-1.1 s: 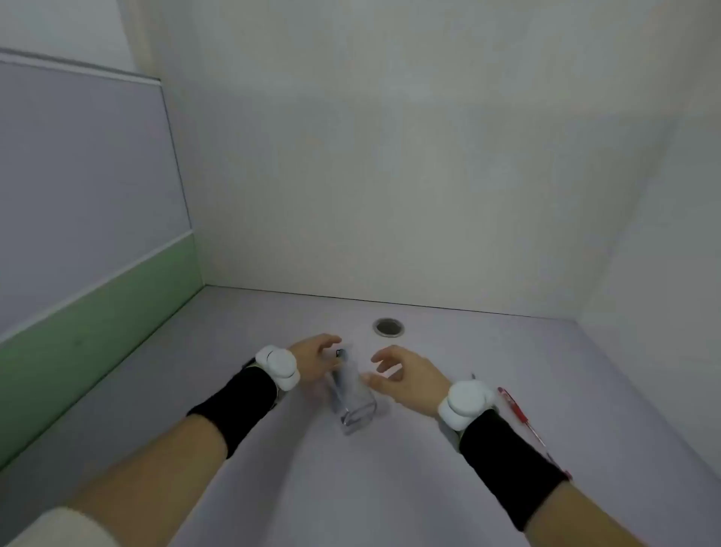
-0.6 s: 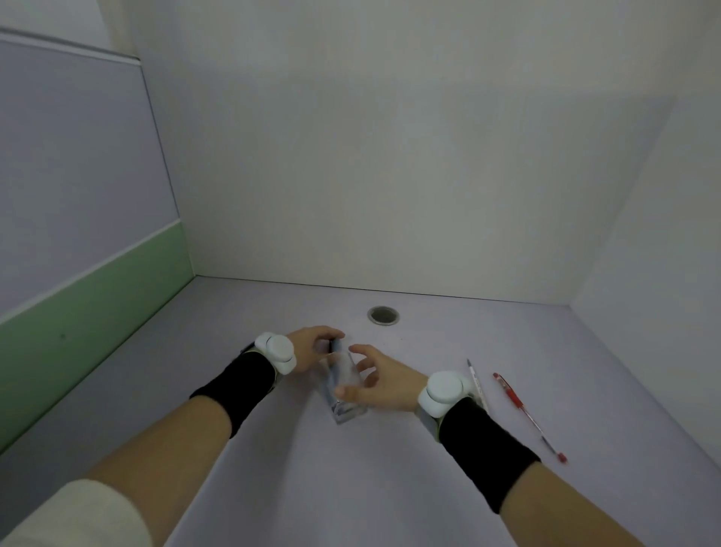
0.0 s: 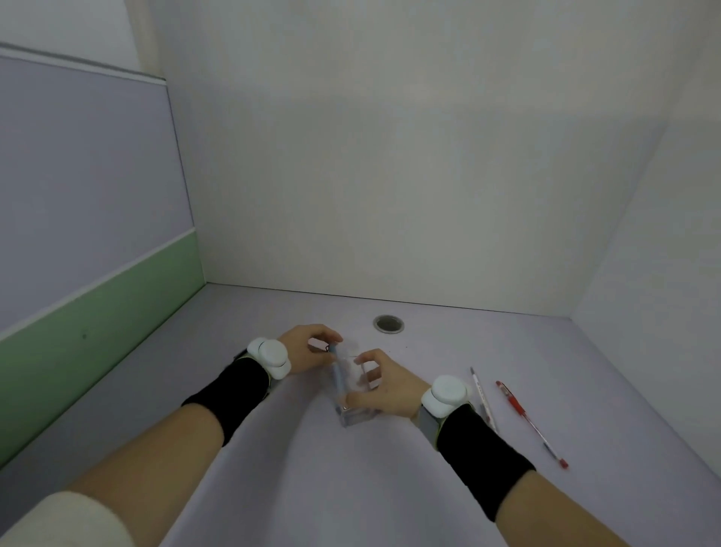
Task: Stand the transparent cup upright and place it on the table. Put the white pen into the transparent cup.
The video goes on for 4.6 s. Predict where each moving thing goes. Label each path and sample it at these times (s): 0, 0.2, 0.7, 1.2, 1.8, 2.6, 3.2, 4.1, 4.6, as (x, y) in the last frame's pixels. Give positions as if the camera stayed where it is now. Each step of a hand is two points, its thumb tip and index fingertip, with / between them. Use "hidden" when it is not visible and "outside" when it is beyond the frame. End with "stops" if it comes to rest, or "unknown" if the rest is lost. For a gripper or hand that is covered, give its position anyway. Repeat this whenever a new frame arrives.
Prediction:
transparent cup: (354, 389) (354, 387) (376, 382) (388, 373) (378, 370) (374, 382) stops
blue pen: (340, 381) (343, 371) (370, 361) (386, 357) (383, 354) (377, 371) stops
white pen: (483, 398) (483, 398) (483, 398) (483, 398) (482, 401) (481, 404) (449, 344) (376, 371) (383, 372)
left hand: (331, 357)/(339, 341) (336, 341)/(342, 325) (360, 324)/(364, 307) (382, 358)/(379, 339) (374, 371)/(369, 336) (368, 389)/(367, 350) (368, 390)/(366, 351) stops
right hand: (339, 401)/(353, 362) (345, 408)/(356, 361) (374, 417)/(384, 336) (379, 407)/(394, 346) (415, 380)/(425, 347) (475, 401)/(483, 384) (446, 338)/(444, 334) (385, 348)/(385, 342) (451, 365)/(445, 364)

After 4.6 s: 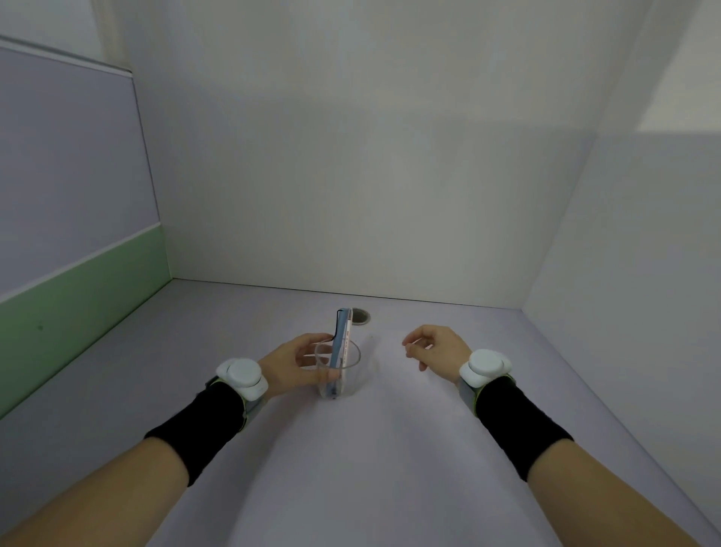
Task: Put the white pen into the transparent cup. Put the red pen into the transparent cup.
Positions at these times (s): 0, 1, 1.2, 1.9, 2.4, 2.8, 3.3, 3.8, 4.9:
transparent cup: (337, 369) (337, 369) (338, 369) (339, 370) (339, 369) (339, 369) (337, 367) (338, 367) (332, 325)
blue pen: (338, 350) (338, 350) (338, 350) (338, 350) (338, 350) (338, 350) (338, 350) (343, 351) (335, 306)
white pen: (344, 352) (344, 352) (344, 352) (344, 352) (344, 352) (344, 352) (344, 352) (349, 353) (341, 310)
red pen: hidden (461, 374) (456, 364) (362, 311) (355, 326) (347, 346) (336, 342) (336, 341) (332, 300)
left hand: (335, 377)/(332, 340) (332, 365)/(329, 342) (332, 368)/(329, 342) (335, 378)/(329, 344) (334, 376)/(331, 344) (330, 375)/(328, 346) (331, 372)/(325, 341) (327, 371)/(323, 348) (314, 329)/(315, 309)
right hand: (410, 348)/(405, 348) (464, 379)/(469, 369) (457, 369)/(454, 362) (378, 295)/(380, 290) (367, 314)/(370, 309) (350, 333)/(355, 333) (373, 331)/(371, 336) (346, 353)/(355, 343) (330, 332)/(338, 312)

